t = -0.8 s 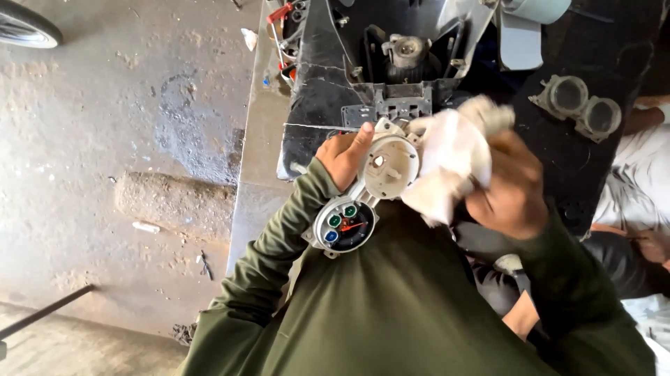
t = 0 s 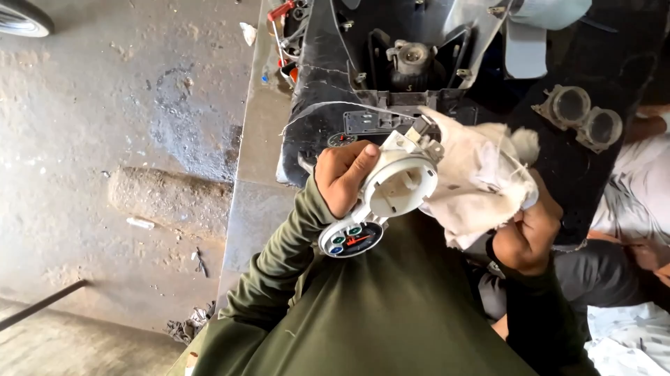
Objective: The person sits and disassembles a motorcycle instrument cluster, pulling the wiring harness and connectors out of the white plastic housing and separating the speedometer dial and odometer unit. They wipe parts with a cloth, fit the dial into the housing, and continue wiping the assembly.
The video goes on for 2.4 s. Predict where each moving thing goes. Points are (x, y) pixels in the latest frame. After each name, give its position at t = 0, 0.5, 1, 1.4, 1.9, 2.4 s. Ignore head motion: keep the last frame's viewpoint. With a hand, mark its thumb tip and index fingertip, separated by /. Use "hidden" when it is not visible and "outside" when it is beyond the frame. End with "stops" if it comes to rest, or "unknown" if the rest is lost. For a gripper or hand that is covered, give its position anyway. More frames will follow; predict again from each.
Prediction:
white motorcycle instrument cluster housing: (379, 198) (375, 207) (373, 209) stops
white cloth: (478, 180) (414, 145) (406, 150) (410, 144) (400, 164) (392, 154)
left hand: (373, 146)/(378, 164) (399, 181)/(393, 155) (391, 162)/(386, 156) (389, 185)/(381, 181) (380, 156)/(385, 159) (386, 171)/(390, 167)
right hand: (511, 210)/(504, 168) (406, 193)/(389, 177) (407, 195)/(384, 183) (412, 175)/(392, 167) (415, 162)/(415, 148) (410, 163)/(399, 157)

